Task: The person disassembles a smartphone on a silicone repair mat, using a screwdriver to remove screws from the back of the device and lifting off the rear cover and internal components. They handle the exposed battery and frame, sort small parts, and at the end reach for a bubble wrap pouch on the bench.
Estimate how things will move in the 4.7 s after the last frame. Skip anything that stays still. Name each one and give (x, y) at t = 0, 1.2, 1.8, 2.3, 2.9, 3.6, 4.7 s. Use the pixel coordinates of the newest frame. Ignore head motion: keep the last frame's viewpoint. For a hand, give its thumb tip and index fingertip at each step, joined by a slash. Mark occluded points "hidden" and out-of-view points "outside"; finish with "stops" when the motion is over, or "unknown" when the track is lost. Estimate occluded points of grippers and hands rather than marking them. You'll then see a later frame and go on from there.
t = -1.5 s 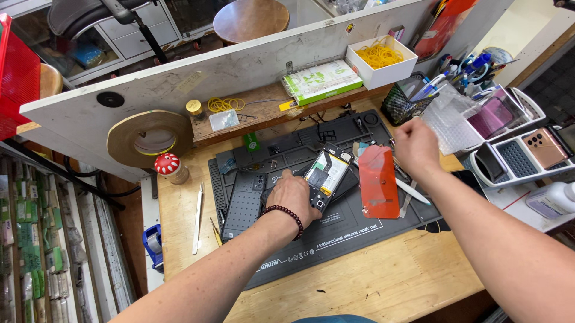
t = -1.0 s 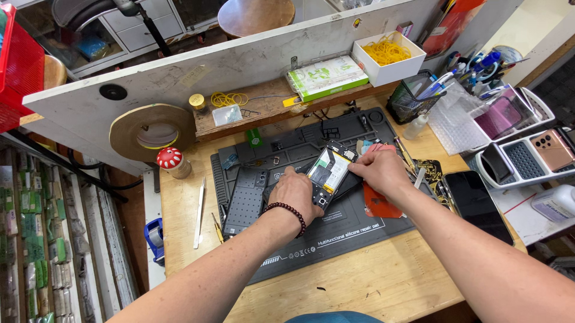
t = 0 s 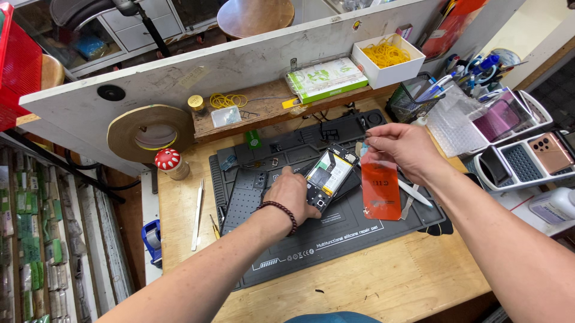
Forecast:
opened smartphone with exposed battery: (328, 176) (298, 203) stops
blue electric screwdriver: hidden outside outside outside outside outside (239, 264)
small black adhesive scrap: hidden (312, 163) (314, 159) (309, 167) (255, 173) (204, 179) (204, 179)
left hand: (319, 219)/(300, 191) (312, 156)/(319, 157) (312, 156)/(323, 149) (305, 156)/(310, 154) (210, 172)/(210, 170) (203, 171)/(201, 171) (246, 221)/(242, 226)
right hand: (372, 139)/(369, 136) (315, 168)/(323, 158) (323, 157)/(323, 154) (314, 169)/(311, 159) (324, 165)/(319, 159) (314, 168)/(309, 165) (303, 191)/(296, 180)

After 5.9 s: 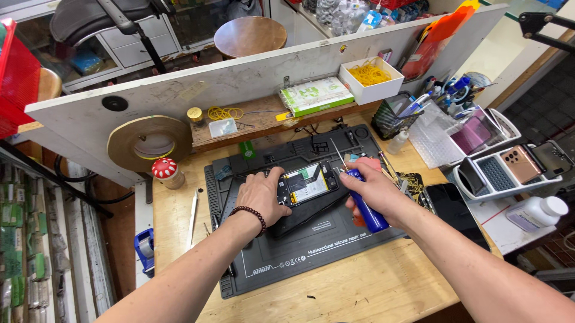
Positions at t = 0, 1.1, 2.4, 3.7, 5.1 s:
opened smartphone with exposed battery: (306, 184) (296, 186) (293, 185) (290, 185) (298, 198)
blue electric screwdriver: (362, 197) (363, 215) (341, 218) (325, 221) (366, 217)
left hand: (288, 214)/(280, 172) (279, 185)/(279, 181) (278, 184)/(280, 182) (274, 188)/(279, 182) (283, 188)/(286, 189)
right hand: (342, 175)/(341, 169) (345, 194)/(340, 173) (322, 201)/(315, 179) (305, 209)/(293, 186) (356, 192)/(352, 178)

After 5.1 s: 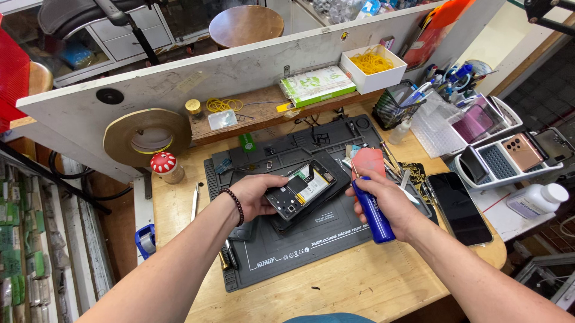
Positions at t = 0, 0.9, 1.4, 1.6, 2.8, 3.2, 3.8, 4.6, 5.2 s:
blue electric screwdriver: (370, 206) (361, 211) (373, 215) (366, 209) (381, 208) (370, 198) (360, 192) (378, 209) (390, 199)
right hand: (359, 182)/(354, 169) (336, 196)/(331, 175) (346, 201)/(341, 179) (340, 196)/(335, 174) (353, 198)/(344, 177) (343, 189)/(332, 170) (333, 184)/(323, 165) (350, 199)/(343, 177) (374, 170)/(366, 167)

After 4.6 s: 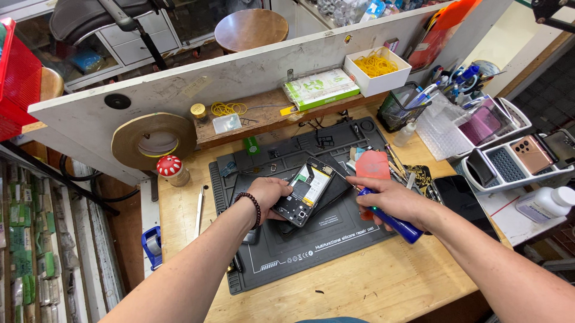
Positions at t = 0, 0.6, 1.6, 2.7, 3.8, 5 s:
opened smartphone with exposed battery: (305, 192) (308, 190) (308, 182) (304, 179) stops
blue electric screwdriver: (385, 212) (396, 202) (381, 215) (345, 219) (338, 223) (334, 227)
left hand: (291, 189)/(291, 187) (294, 191)/(300, 190) (274, 160)/(303, 162) (290, 185)/(293, 179) (292, 191)/(295, 182) (291, 192)/(294, 183)
right hand: (356, 201)/(349, 179) (380, 173)/(371, 169) (373, 187)/(355, 184) (318, 210)/(304, 182) (312, 213)/(298, 186) (307, 221)/(290, 193)

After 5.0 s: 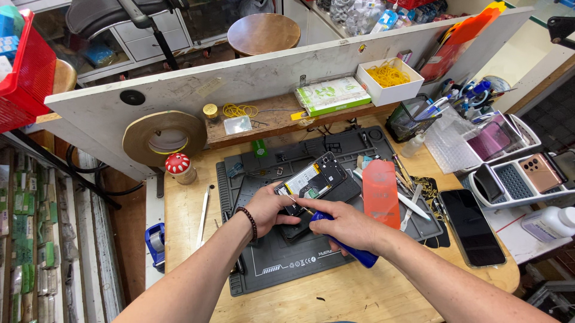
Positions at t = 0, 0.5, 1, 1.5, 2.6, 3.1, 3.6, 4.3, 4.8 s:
blue electric screwdriver: (340, 236) (338, 237) (338, 235) (341, 231) (346, 229) (348, 228) (349, 228) (354, 226) (356, 222)
right hand: (313, 228)/(297, 199) (312, 229)/(297, 199) (313, 228)/(296, 197) (316, 223)/(299, 196) (322, 220)/(307, 193) (322, 219)/(308, 193) (324, 219)/(310, 192) (328, 214)/(314, 189) (330, 211)/(316, 186)

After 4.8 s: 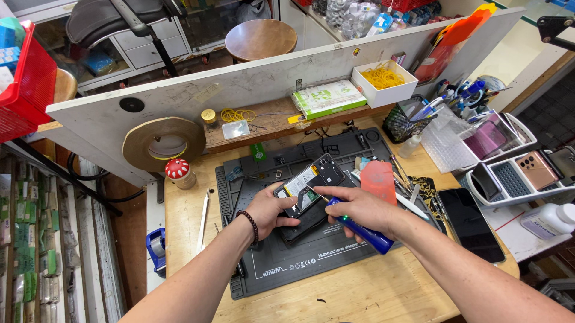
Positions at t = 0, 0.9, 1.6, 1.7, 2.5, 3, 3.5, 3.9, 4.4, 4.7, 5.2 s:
blue electric screwdriver: (355, 223) (359, 218) (363, 215) (363, 215) (366, 212) (368, 209) (351, 219) (355, 217) (357, 215) (357, 218) (362, 214)
right hand: (329, 212)/(315, 188) (332, 206)/(321, 185) (334, 202)/(325, 181) (335, 202)/(326, 181) (339, 199)/(328, 179) (341, 196)/(332, 177) (327, 210)/(313, 185) (331, 207)/(317, 182) (331, 204)/(318, 182) (331, 208)/(317, 184) (337, 201)/(328, 179)

